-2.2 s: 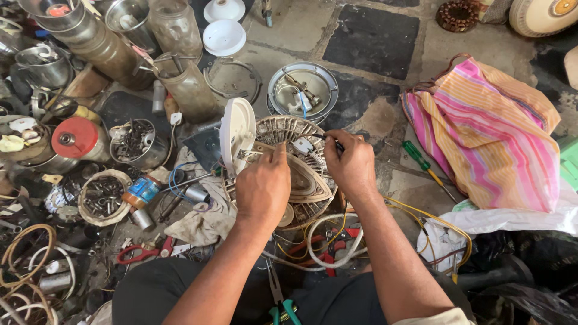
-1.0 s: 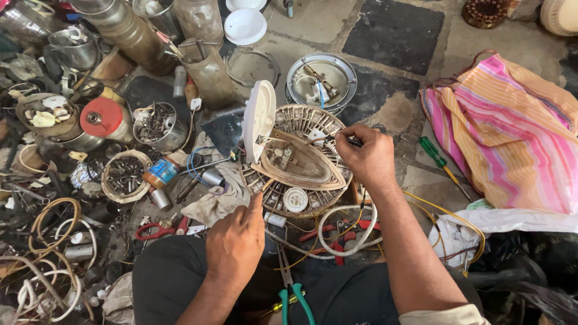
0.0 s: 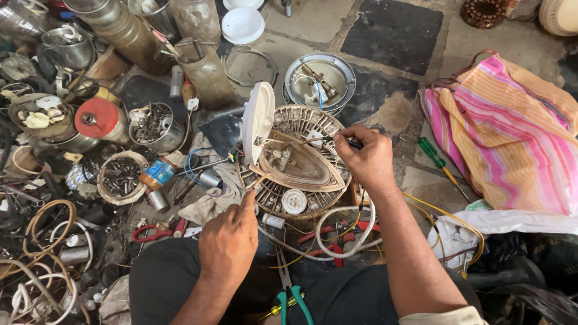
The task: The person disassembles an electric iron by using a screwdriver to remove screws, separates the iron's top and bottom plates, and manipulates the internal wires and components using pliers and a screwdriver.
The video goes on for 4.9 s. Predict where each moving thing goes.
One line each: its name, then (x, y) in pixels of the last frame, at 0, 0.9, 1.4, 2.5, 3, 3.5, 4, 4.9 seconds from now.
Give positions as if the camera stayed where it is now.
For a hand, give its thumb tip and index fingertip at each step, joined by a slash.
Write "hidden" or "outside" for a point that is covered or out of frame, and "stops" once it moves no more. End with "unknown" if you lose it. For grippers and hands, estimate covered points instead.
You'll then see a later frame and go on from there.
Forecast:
left hand: (251, 214)/(249, 189) (248, 213)/(246, 191) (238, 212)/(237, 190) stops

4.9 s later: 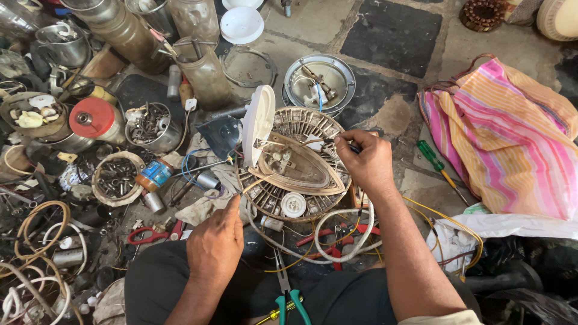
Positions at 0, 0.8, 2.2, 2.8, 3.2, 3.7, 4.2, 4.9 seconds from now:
test probe with tan tip: (249, 187) (255, 183) (288, 144) (284, 156) (265, 189) (219, 237) (222, 238) hidden
test probe with black handle and dark tip: (351, 146) (353, 143) (352, 142) (353, 142) (365, 141) (231, 264) (229, 259) hidden
small white plug: hidden hidden hidden hidden hidden (379, 203) (383, 190) (402, 175)
left hand: (237, 216)/(234, 196) (244, 211)/(243, 191) (276, 173)/(282, 144) (269, 182)/(276, 155) (258, 213)/(259, 192) (226, 258)/(229, 251) (223, 253)/(228, 247) (236, 248)/(217, 229)
right hand: (338, 140)/(341, 138) (340, 137)/(345, 135) (340, 135)/(345, 132) (342, 135)/(346, 131) (362, 144)/(367, 139) (313, 238)/(314, 230) (384, 202)/(382, 182) (399, 182)/(415, 160)

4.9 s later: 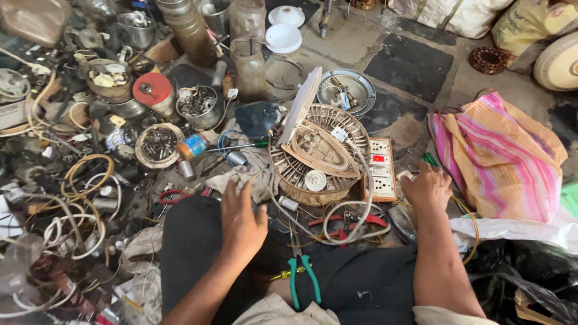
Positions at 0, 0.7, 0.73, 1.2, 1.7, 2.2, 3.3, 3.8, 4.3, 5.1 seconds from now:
teal-handled long-nose pliers: (299, 260) (299, 260) (299, 260) (299, 260) (308, 264) (352, 190) (332, 177) (328, 181) (325, 182) (305, 191)
left hand: (262, 204)/(251, 182) (304, 142)/(303, 136) (304, 142)/(303, 135) (304, 146)/(305, 139) (281, 158)/(275, 146) (282, 157)/(273, 142) (285, 152)/(279, 136) stops
right hand: (404, 180)/(419, 164) (403, 179)/(413, 169) (403, 179)/(413, 169) (391, 190)/(398, 181) (308, 291)/(316, 278) (355, 218)/(346, 214) (334, 191)/(325, 190) (326, 196)/(321, 194) (325, 197)/(318, 194) (300, 218)/(293, 207)

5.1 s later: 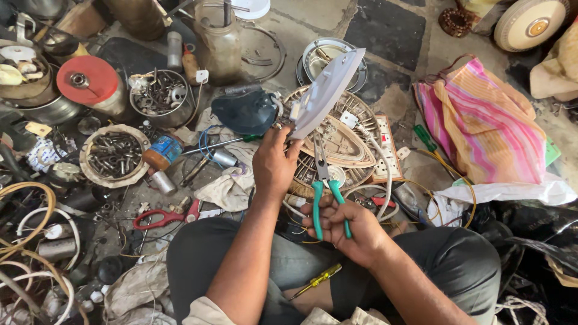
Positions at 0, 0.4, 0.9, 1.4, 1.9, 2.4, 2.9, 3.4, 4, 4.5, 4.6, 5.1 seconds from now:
teal-handled long-nose pliers: (325, 183) (343, 182) (349, 170) (350, 169) (350, 169) (349, 169) (350, 169) (349, 169) (356, 271) (342, 261) (337, 253) (337, 252)
left hand: (301, 142)/(291, 128) (302, 142)/(291, 127) (301, 142)/(292, 126) (302, 142)/(293, 127) (302, 142)/(293, 126) (302, 142)/(292, 126) (302, 141)/(293, 126) (302, 141)/(293, 126) (302, 141)/(293, 127) (305, 141)/(295, 125) (304, 141)/(293, 125) (315, 133)/(282, 114)
right hand: (334, 216)/(320, 205) (347, 209)/(334, 202) (359, 188)/(345, 185) (361, 187)/(349, 184) (358, 187)/(349, 185) (356, 185)/(348, 185) (358, 187)/(349, 185) (358, 186)/(348, 185) (372, 298)/(366, 285) (352, 296)/(352, 271) (353, 286)/(354, 263) (377, 165)/(389, 146)

